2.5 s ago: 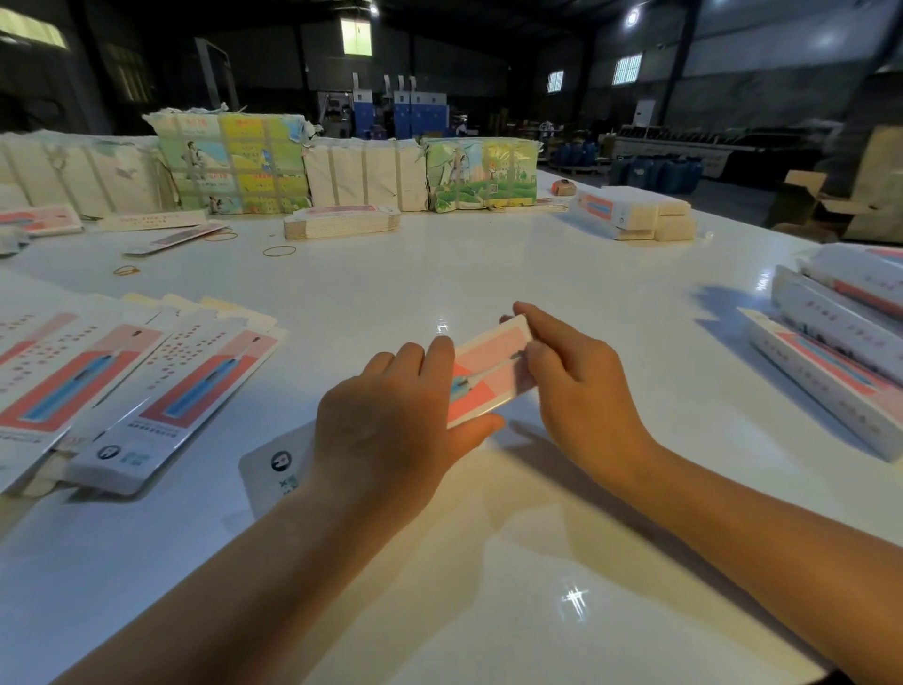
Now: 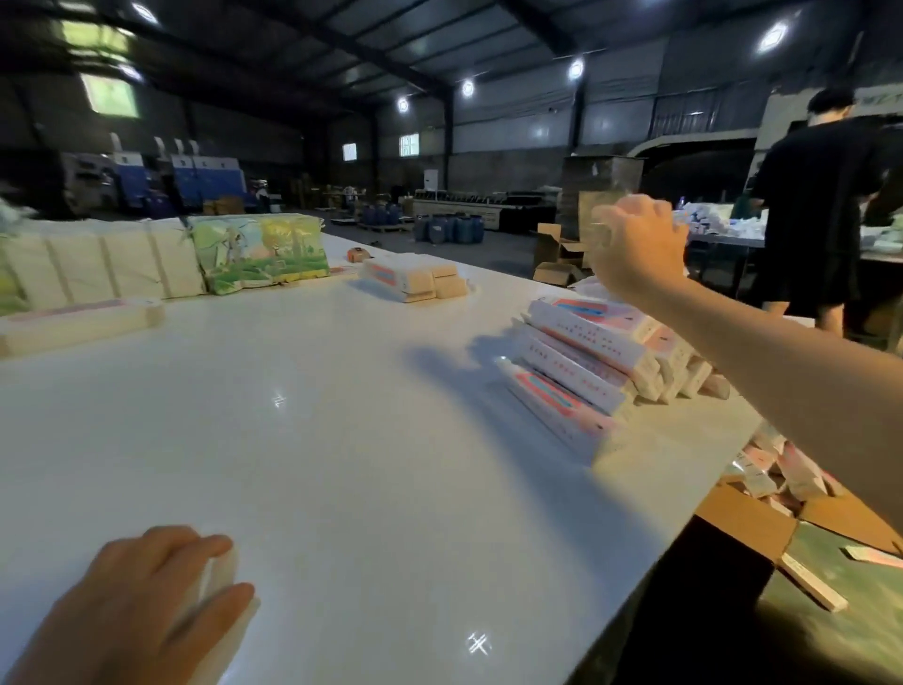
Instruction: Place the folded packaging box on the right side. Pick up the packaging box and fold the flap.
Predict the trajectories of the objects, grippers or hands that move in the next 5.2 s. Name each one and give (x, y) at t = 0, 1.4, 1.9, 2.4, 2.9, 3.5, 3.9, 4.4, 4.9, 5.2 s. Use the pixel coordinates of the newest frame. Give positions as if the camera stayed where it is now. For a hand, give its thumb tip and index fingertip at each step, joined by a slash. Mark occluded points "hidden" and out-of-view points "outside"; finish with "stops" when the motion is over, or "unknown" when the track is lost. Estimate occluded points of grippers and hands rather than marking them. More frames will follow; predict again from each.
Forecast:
pink and white toothbrush box: hidden hidden outside (131, 610) (159, 578) (126, 555) (159, 552) (148, 559) (168, 566) (162, 553)
left hand: (258, 595)/(236, 576) outside (71, 463)/(62, 482) (134, 513)/(124, 537) (253, 574)/(189, 488) (248, 506)/(175, 483) (262, 516)/(187, 467) (260, 516)/(186, 466) (290, 519)/(212, 503) (268, 518)/(193, 479)
right hand: (597, 234)/(598, 213) (312, 492)/(292, 507) (305, 486)/(293, 492) (332, 441)/(299, 463) (311, 451)/(296, 466) (281, 448)/(260, 455) (290, 443)/(275, 418) (284, 441)/(297, 389) (271, 452)/(273, 463) (297, 429)/(256, 435)

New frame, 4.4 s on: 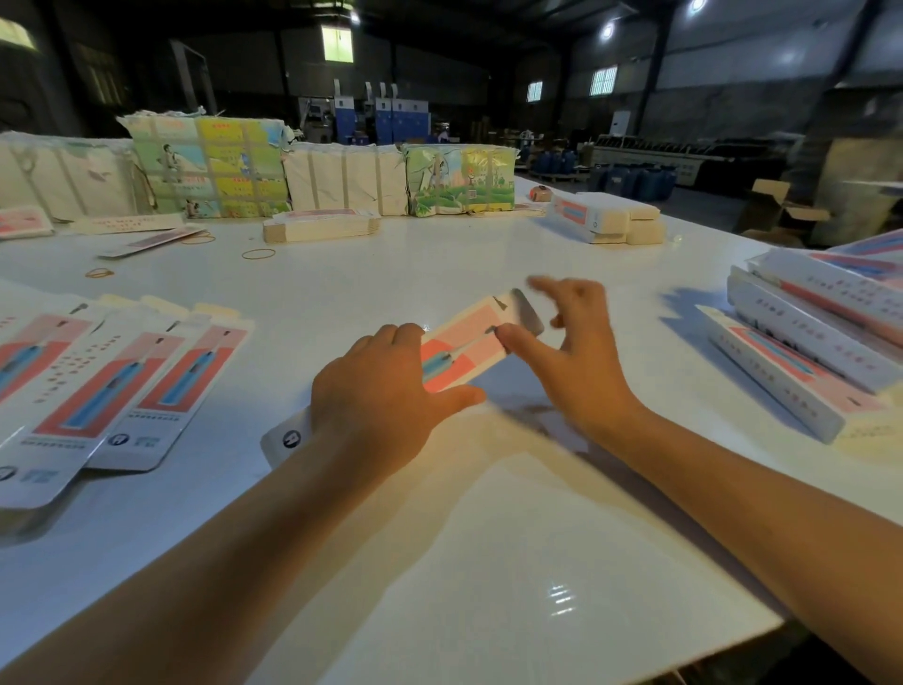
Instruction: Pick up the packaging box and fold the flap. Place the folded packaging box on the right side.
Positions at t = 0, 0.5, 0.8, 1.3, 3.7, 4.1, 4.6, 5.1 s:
pink and white toothbrush box: (430, 367) (448, 374) (443, 367) (447, 367) hidden hidden hidden hidden
left hand: (481, 379)/(423, 328) (510, 385)/(441, 360) (490, 380)/(431, 337) (500, 396)/(434, 333) (501, 436)/(479, 426) (480, 412)/(471, 387) (303, 332)/(282, 322) (141, 404)/(62, 384)
right hand: (503, 324)/(520, 281) (497, 327)/(493, 341) (516, 316)/(484, 312) (531, 318)/(497, 295) outside (515, 353)/(503, 355) (515, 382)/(507, 395) (513, 386)/(498, 396)

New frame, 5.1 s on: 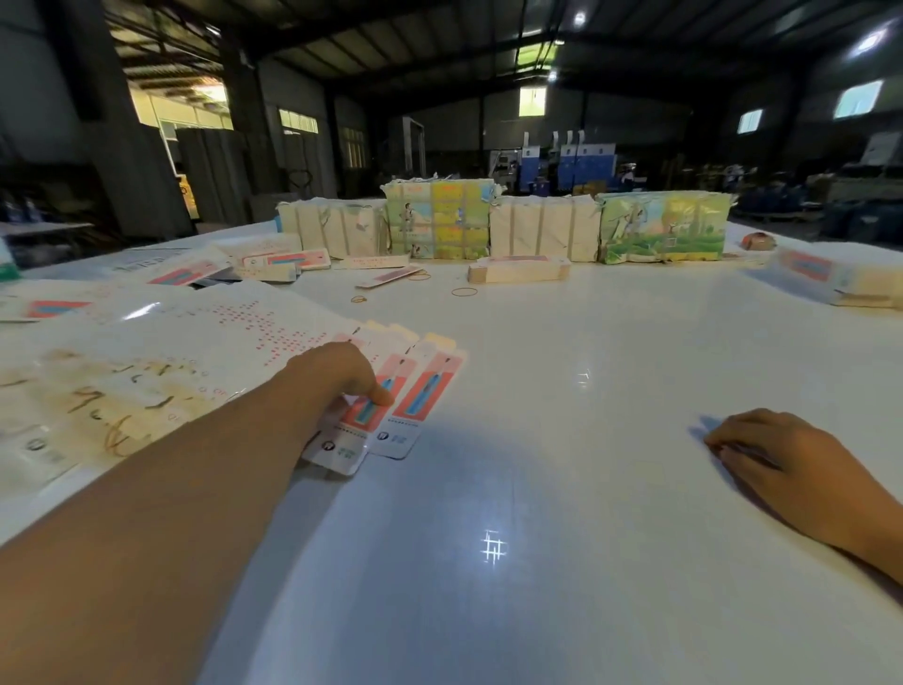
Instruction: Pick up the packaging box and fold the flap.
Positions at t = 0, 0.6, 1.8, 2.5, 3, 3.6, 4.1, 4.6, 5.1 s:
pink and white toothbrush box: (367, 404) (578, 426) (671, 434) (653, 420) (645, 402) (646, 420) (660, 431) (664, 435) (660, 428)
left hand: (392, 402)/(349, 378) (571, 356)/(571, 373) (717, 465)/(647, 377) (682, 447)/(635, 396) (705, 427)/(625, 379) (705, 445)/(634, 389) (708, 457)/(643, 390) (730, 455)/(654, 405) (712, 445)/(647, 384)
right hand: (728, 457)/(708, 463) (725, 445)/(714, 453) (773, 390)/(743, 376) (714, 429)/(717, 427) (741, 389)/(772, 370) (736, 399)/(762, 339) (725, 413)/(707, 397) (727, 408)/(716, 380) (747, 387)/(708, 388)

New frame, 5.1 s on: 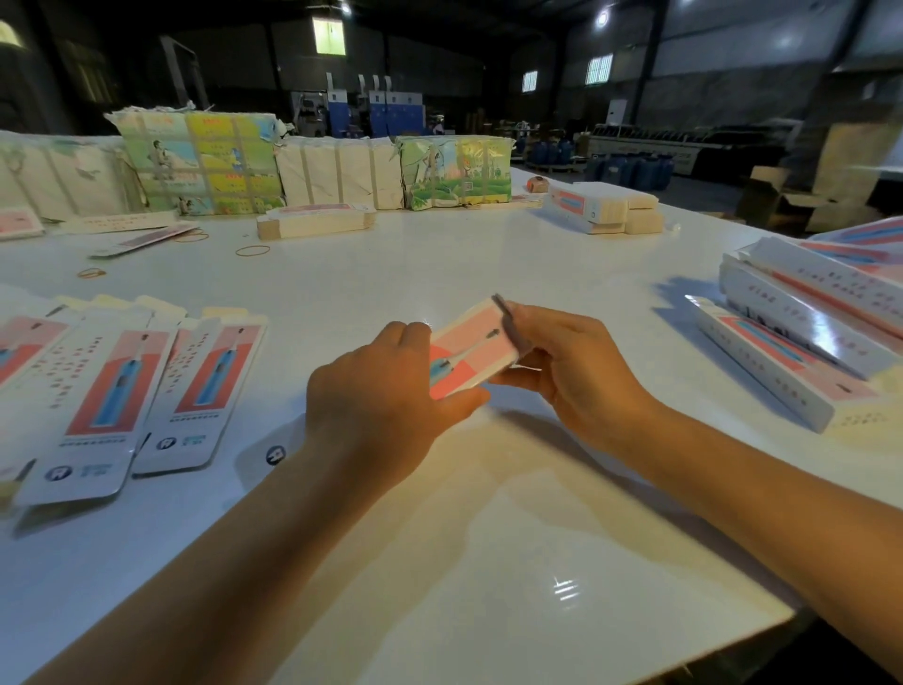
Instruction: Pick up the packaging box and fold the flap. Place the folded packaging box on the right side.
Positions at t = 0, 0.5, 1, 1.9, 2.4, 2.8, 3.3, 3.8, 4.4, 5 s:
pink and white toothbrush box: (437, 369) (444, 372) (451, 376) (428, 383) outside outside hidden hidden hidden hidden
pink and white toothbrush box: (106, 398) (106, 398) (106, 398) (106, 398) (106, 398) (106, 398) (106, 398) (79, 406) (46, 416) (356, 356)
left hand: (485, 374)/(429, 325) (488, 396)/(424, 356) (483, 403)/(427, 348) (505, 405)/(434, 347) unknown
right hand: (512, 313)/(481, 320) (521, 335)/(492, 316) (520, 328)/(495, 340) (471, 400)/(461, 318) outside outside (485, 348)/(478, 354) (488, 374)/(474, 383) (484, 380)/(476, 393) (486, 374)/(475, 386)

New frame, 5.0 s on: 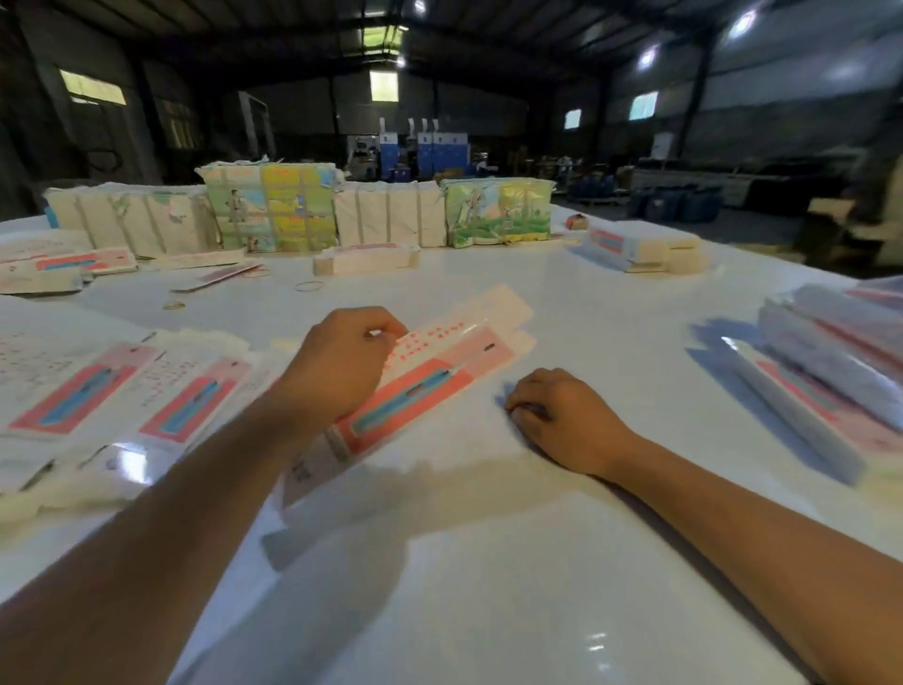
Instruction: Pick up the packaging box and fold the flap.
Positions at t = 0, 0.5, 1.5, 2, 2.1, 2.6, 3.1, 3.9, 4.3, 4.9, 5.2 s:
pink and white toothbrush box: (402, 393) (450, 432) (454, 412) (445, 415) (445, 407) (445, 390) (445, 394) (461, 408) (453, 396) (458, 411) (459, 405)
left hand: (381, 323)/(407, 334) (437, 376)/(444, 387) (496, 429)/(433, 349) (487, 442)/(446, 370) (490, 440)/(448, 382) (486, 407)/(436, 381) (486, 423)/(426, 377) (503, 427)/(429, 407) (500, 419)/(434, 372) (504, 430)/(436, 380) (499, 422)/(438, 370)
right hand: (521, 411)/(510, 422) (549, 362)/(536, 385) (514, 390)/(502, 361) (514, 409)/(502, 398) (513, 406)/(513, 403) (526, 369)/(534, 355) (540, 360)/(525, 352) (534, 385)/(512, 377) (524, 359)/(589, 314) (511, 379)/(516, 388) (532, 371)/(508, 366)

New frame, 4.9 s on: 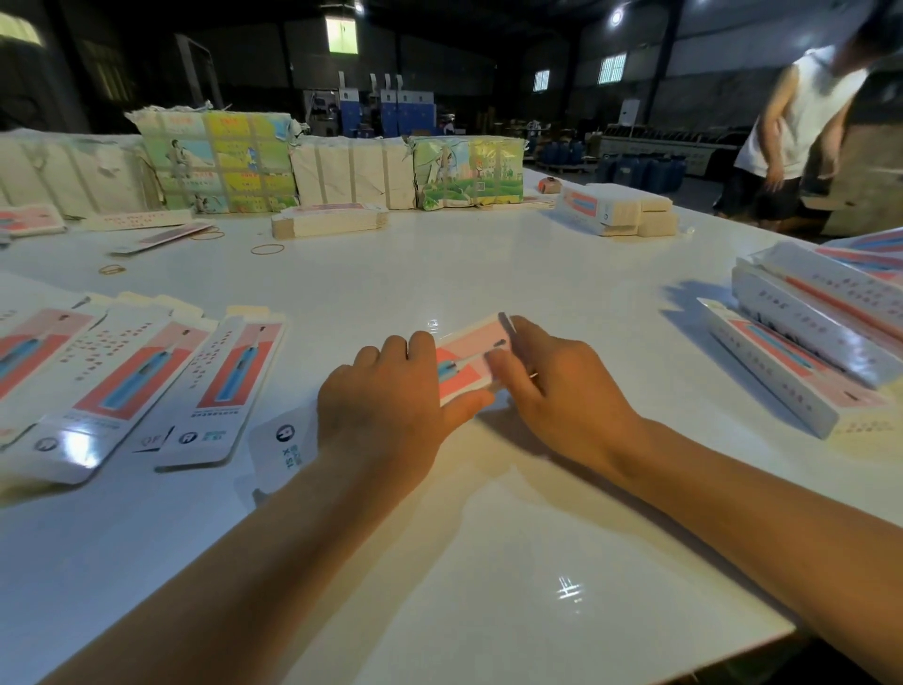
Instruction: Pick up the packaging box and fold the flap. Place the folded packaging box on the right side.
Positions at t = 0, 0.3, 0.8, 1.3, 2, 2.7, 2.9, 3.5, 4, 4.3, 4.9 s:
pink and white toothbrush box: (444, 371) (445, 366) (452, 374) (466, 367) (450, 358) (453, 376) (507, 244) outside hidden hidden hidden
left hand: (492, 390)/(416, 343) (486, 383)/(417, 332) (492, 388)/(421, 367) (506, 384)/(427, 375) (496, 387)/(422, 337) (512, 396)/(424, 371) unknown
right hand: (495, 340)/(499, 350) (516, 331)/(491, 327) (534, 358)/(498, 332) (526, 332)/(524, 356) (521, 330)/(525, 342) (489, 402)/(474, 324) (561, 280)/(564, 221) outside (578, 249)/(560, 248) (523, 370)/(515, 380) (527, 372)/(512, 383)

